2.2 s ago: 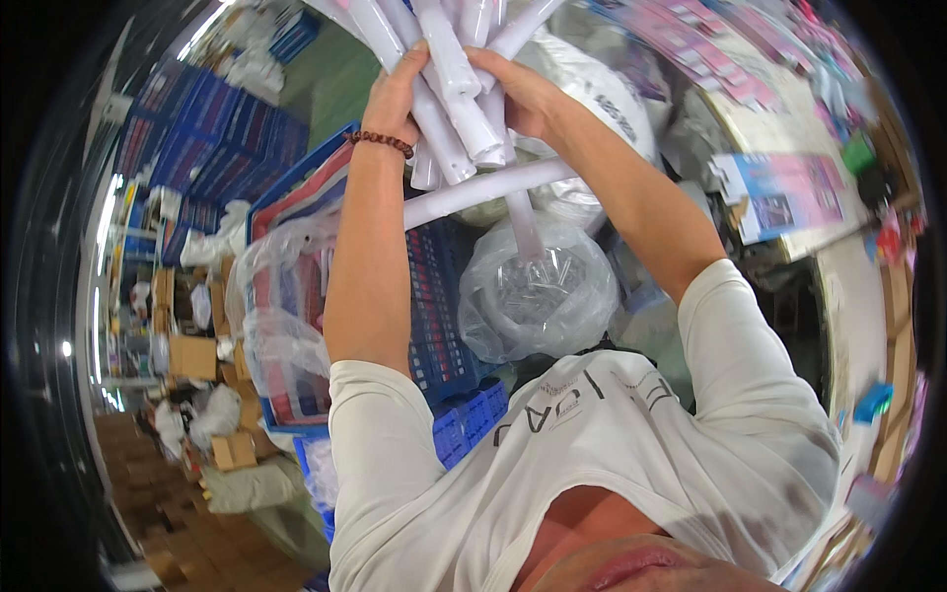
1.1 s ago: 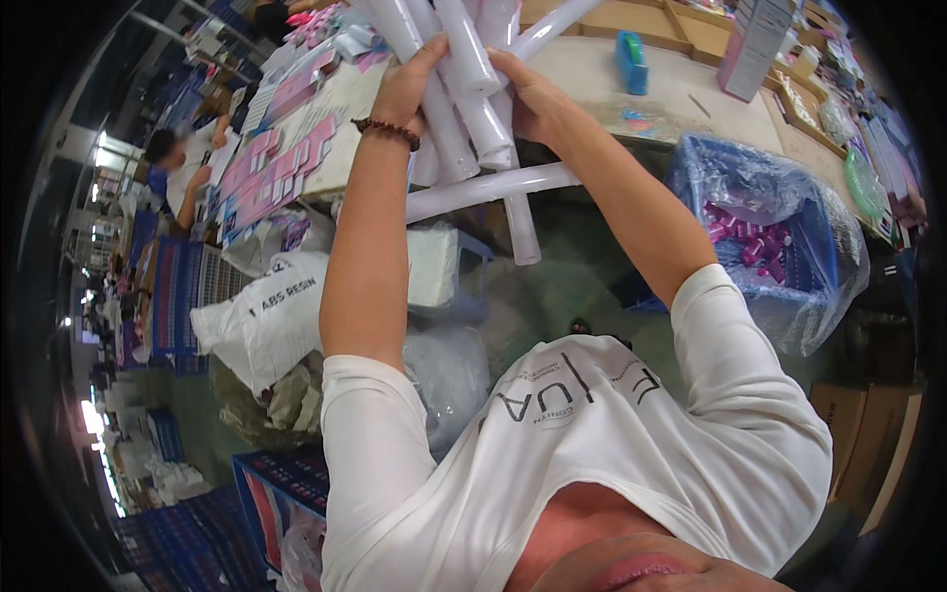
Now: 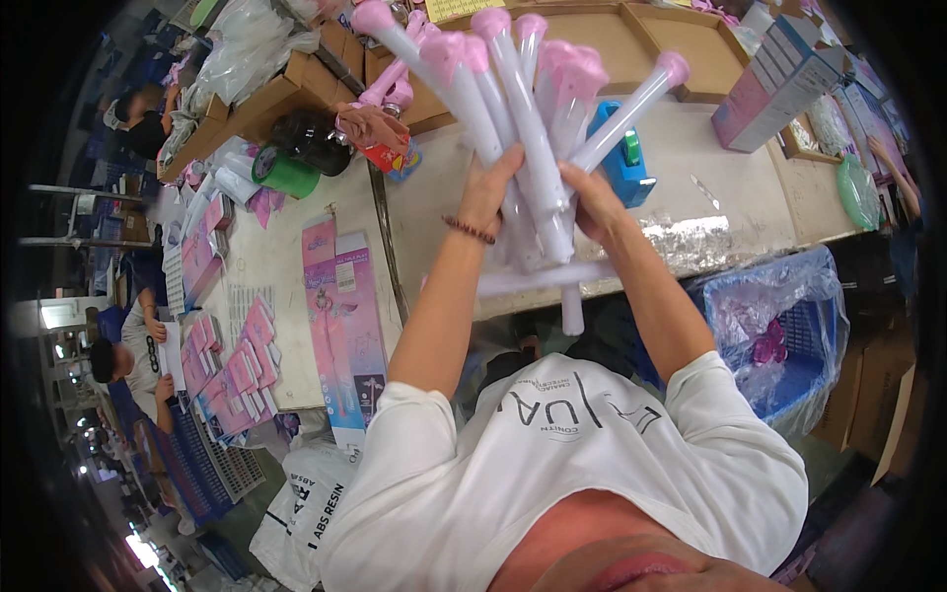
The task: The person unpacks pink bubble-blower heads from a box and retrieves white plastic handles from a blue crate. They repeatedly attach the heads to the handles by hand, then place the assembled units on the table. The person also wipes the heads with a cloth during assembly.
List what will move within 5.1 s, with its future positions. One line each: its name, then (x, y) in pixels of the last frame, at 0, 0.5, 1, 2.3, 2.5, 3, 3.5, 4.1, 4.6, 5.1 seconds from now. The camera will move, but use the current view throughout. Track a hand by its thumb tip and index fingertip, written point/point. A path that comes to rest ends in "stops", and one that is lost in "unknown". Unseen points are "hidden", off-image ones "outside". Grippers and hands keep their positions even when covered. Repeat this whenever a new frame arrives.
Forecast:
bunch of white wands with pink heads: (533, 148) (516, 152) (518, 187) stops
white wand with pink head: (525, 278) (545, 262) (570, 289) (592, 291) (593, 230) (561, 202) stops
white wand with pink head: hidden (489, 77) (491, 82) (440, 84) (445, 118) (488, 176) (485, 169) stops
white wand with pink head: hidden hidden (462, 209) (443, 234) stops
salmon-pink cloth: (370, 126) (370, 126) (370, 126) (370, 126) (370, 126) (370, 126) (370, 126) (370, 126) (368, 129) (349, 89)
left hand: (518, 146)/(519, 136) (511, 166)/(511, 171) (478, 208)/(455, 204) (428, 132)/(411, 120) (428, 183)/(414, 168) (486, 251)/(475, 237) (473, 313)/(465, 303) (494, 327)/(485, 319) (415, 260)/(412, 248) (355, 105)/(317, 85)
right hand: (560, 164)/(547, 153) (541, 172)/(535, 166) (564, 191)/(572, 175) (661, 311)/(651, 285) (643, 287)/(638, 271) (568, 264)/(572, 243) (594, 315)/(590, 301) (529, 227)/(510, 197) (354, 105)/(359, 91) (338, 63)/(359, 62)

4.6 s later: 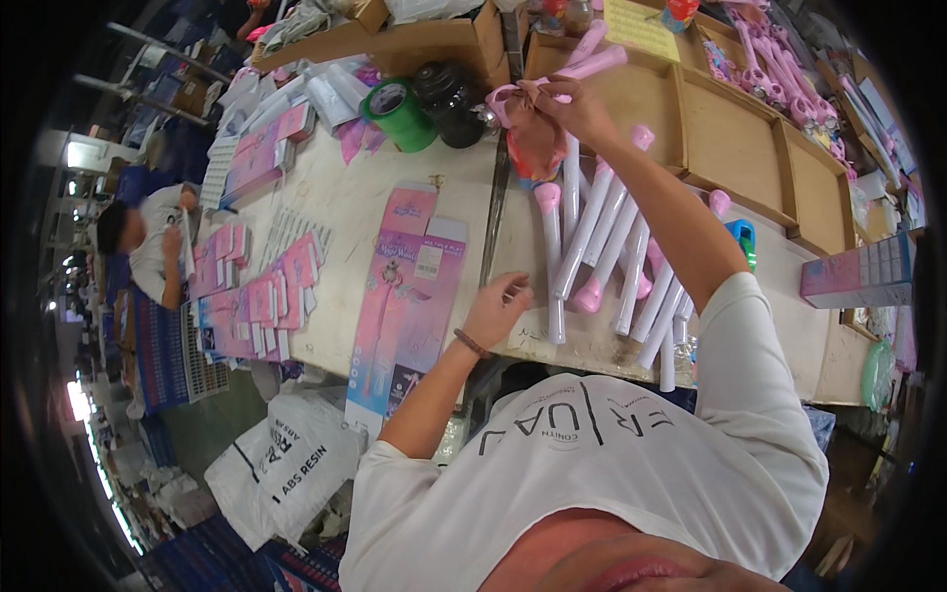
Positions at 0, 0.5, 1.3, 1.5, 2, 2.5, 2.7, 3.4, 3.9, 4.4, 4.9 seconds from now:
salmon-pink cloth: (534, 130) (587, 106) (674, 300) (691, 315) (714, 337) (654, 317) (662, 290) (690, 261) (632, 288) (620, 317) (613, 309)
plastic bottle with red label and cap: (533, 166) (533, 166) (533, 166) (533, 166) (533, 166) (533, 166) (533, 166) (535, 140) (587, 321) (609, 387) (503, 305)
left hand: (527, 292)/(524, 275) (581, 126)/(546, 73) (668, 274)/(675, 270) (679, 289)/(673, 282) (730, 309)/(710, 296) (676, 227)/(660, 218) (597, 191)/(566, 168) (555, 167)/(519, 121) (565, 340)/(610, 274) (568, 386)/(616, 318) (490, 313)/(448, 245)
right hand: (537, 100)/(542, 84) (613, 82)/(622, 92) (716, 304)/(712, 271) (732, 324)/(728, 295) (753, 340)/(741, 322) (723, 317)/(684, 286) (721, 287)/(676, 261) (728, 262)/(718, 246) (676, 271)/(639, 259) (662, 294)/(629, 286) (661, 282)/(618, 276)

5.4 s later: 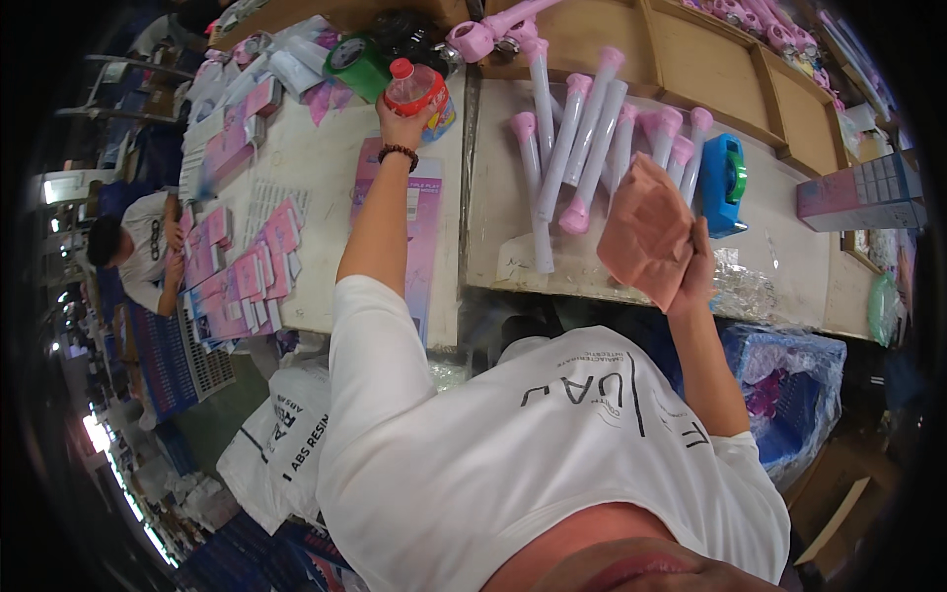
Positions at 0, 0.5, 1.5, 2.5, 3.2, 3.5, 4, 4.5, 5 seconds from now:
white wand with pink head: (533, 192) (536, 189) (666, 261) (622, 228) (650, 223) (646, 256) (590, 202) (605, 209) (612, 203)
salmon-pink cloth: (647, 229) (657, 204) (714, 200) (666, 174) (620, 247) (654, 202) (626, 237) (634, 229) (617, 280)
left hand: (435, 105)/(388, 88) (535, 176)/(523, 182) (626, 270)/(621, 252) (600, 292)/(584, 289) (625, 304)/(627, 310) (613, 357)/(636, 359) (617, 328)/(606, 321) (626, 340)/(621, 335) (624, 349)/(634, 332)
right hand: (699, 217)/(662, 199) (709, 195)/(668, 176) (729, 208)/(711, 193) (714, 165)/(698, 146) (631, 256)/(598, 247) (665, 216)/(627, 229) (624, 257)/(604, 253) (632, 248)/(611, 245) (628, 283)/(607, 291)

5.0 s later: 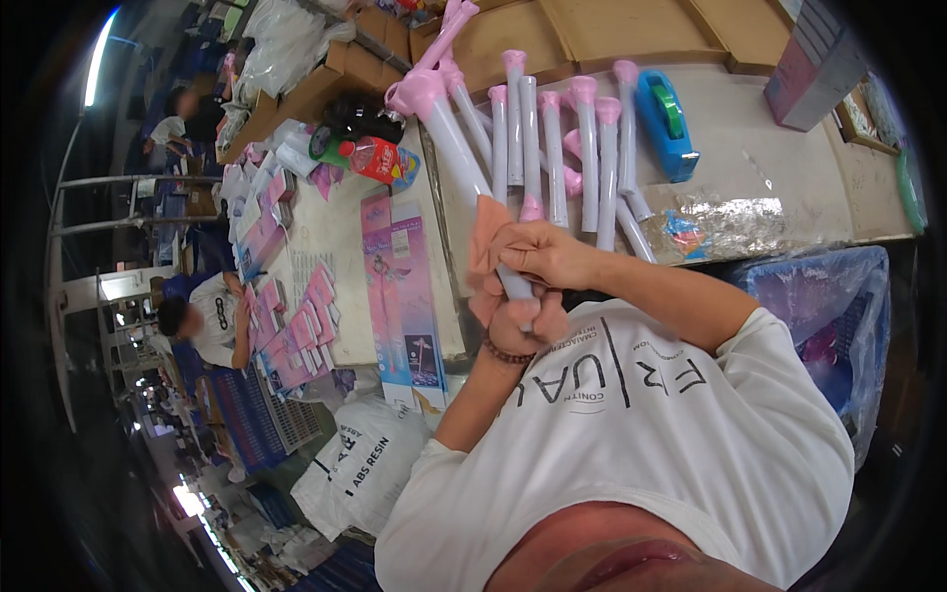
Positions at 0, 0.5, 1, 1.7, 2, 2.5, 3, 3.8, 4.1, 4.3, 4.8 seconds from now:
white wand with pink head: (473, 189) (485, 199) (483, 191) (570, 21) (510, 53) stops
white wand with pink head: (499, 148) (499, 148) (499, 148) (499, 138) (498, 141) (561, 226) (578, 189) (570, 169) (579, 195) (582, 179) (574, 177)
salmon-pink cloth: (493, 249) (535, 260) (581, 235) (641, 116) (641, 140) (588, 112) (604, 131) (597, 106) (601, 108) (615, 102) (560, 221)
left hand: (522, 308)/(539, 292) (421, 221)/(471, 176) (525, 215)/(506, 184) (510, 172)/(481, 168) (505, 176)/(494, 180) (562, 276)/(558, 273) (531, 255)/(519, 239) (573, 243)/(558, 235) (590, 264)/(581, 254) (594, 263)/(580, 256) (589, 263)/(580, 237)
right hand: (503, 248)/(489, 261) (555, 212)/(512, 230) (588, 207)/(573, 209) (644, 88)/(635, 90) (649, 114)/(628, 118) (600, 144)/(579, 137) (624, 96)/(596, 116) (612, 83)/(581, 88) (601, 94)/(587, 79) (602, 105)/(604, 86) (565, 233)/(541, 233)

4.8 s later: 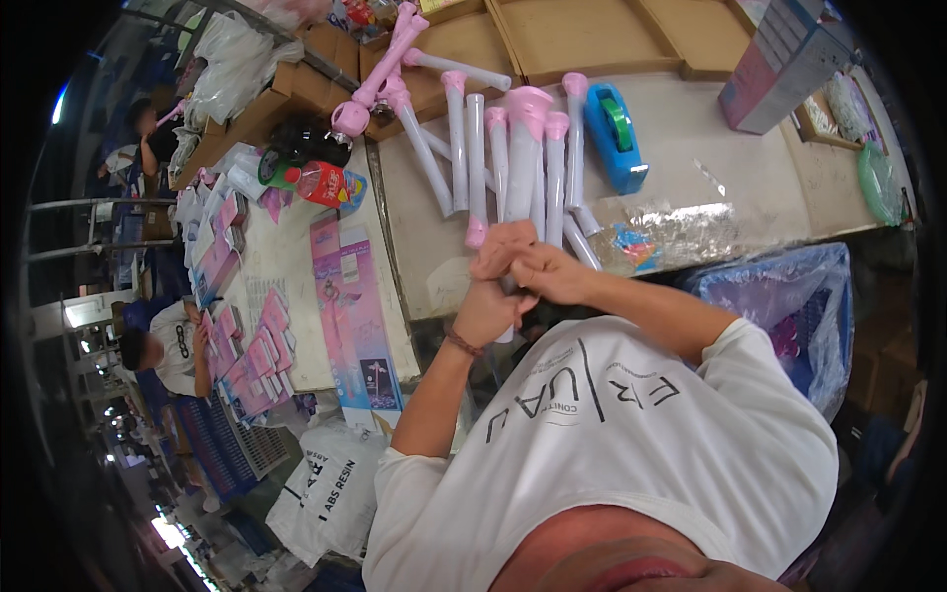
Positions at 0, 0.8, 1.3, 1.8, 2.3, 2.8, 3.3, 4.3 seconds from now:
white wand with pink head: (457, 68) (457, 68) (457, 68) (457, 68) (457, 68) (456, 67) (465, 64) (530, 34)
white wand with pink head: (518, 200) (448, 201) (447, 213) (445, 213) (588, 189) (594, 70) (552, 28) (552, 28)
white wand with pink head: (457, 141) (457, 141) (457, 141) (457, 141) (457, 141) (457, 141) (457, 141) (434, 135)
salmon-pink cloth: (503, 249) (482, 261) (511, 239) (595, 261) (619, 238) (628, 134) (612, 74) (616, 98)
left hand: (535, 287)/(526, 261) (509, 288)/(503, 265) (484, 233)/(504, 209) (485, 219)/(503, 203) (648, 203)/(647, 179) (509, 81)/(475, 71) (498, 64)/(492, 69) (447, 133)/(438, 128)
right hand: (508, 261)/(484, 261) (479, 293)/(481, 302) (501, 286)/(506, 273) (605, 257)/(605, 281) (603, 223)/(597, 209) (615, 123)/(617, 115) (616, 69)/(620, 88) (662, 92)/(625, 82)

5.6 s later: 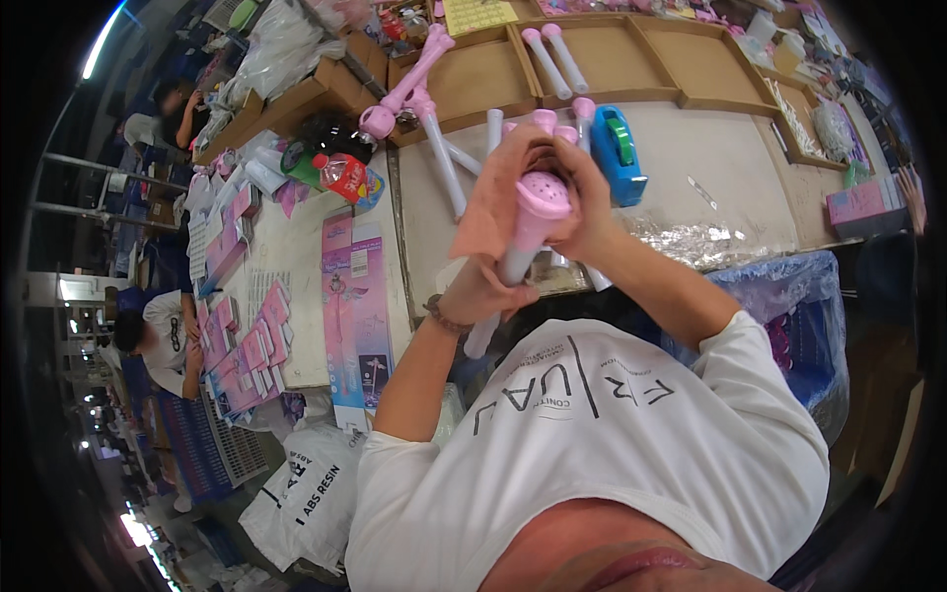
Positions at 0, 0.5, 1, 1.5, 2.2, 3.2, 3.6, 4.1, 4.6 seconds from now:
white wand with pink head: (516, 259) (508, 233) (529, 196) (544, 190) (497, 212) (432, 192) (427, 237) (464, 218) (591, 44)
salmon-pink cloth: (500, 192) (494, 147) (515, 120) (532, 135) (460, 189) (543, 258) (531, 263) (525, 288) (646, 113)
left hand: (530, 293)/(529, 268) (495, 316)/(493, 314) (518, 290)/(506, 285) (562, 282)/(551, 285) (531, 343)/(549, 333) (409, 157)/(444, 161) (490, 214)/(489, 200) (462, 202)/(479, 199) (485, 220)/(469, 214)
right hand: (554, 156)/(522, 151) (560, 99)/(529, 104) (537, 92)/(534, 82) (543, 111)/(546, 81) (484, 190)/(477, 193) (550, 234)/(543, 255) (537, 219)/(527, 232) (524, 294)/(525, 281) (623, 64)/(628, 77)

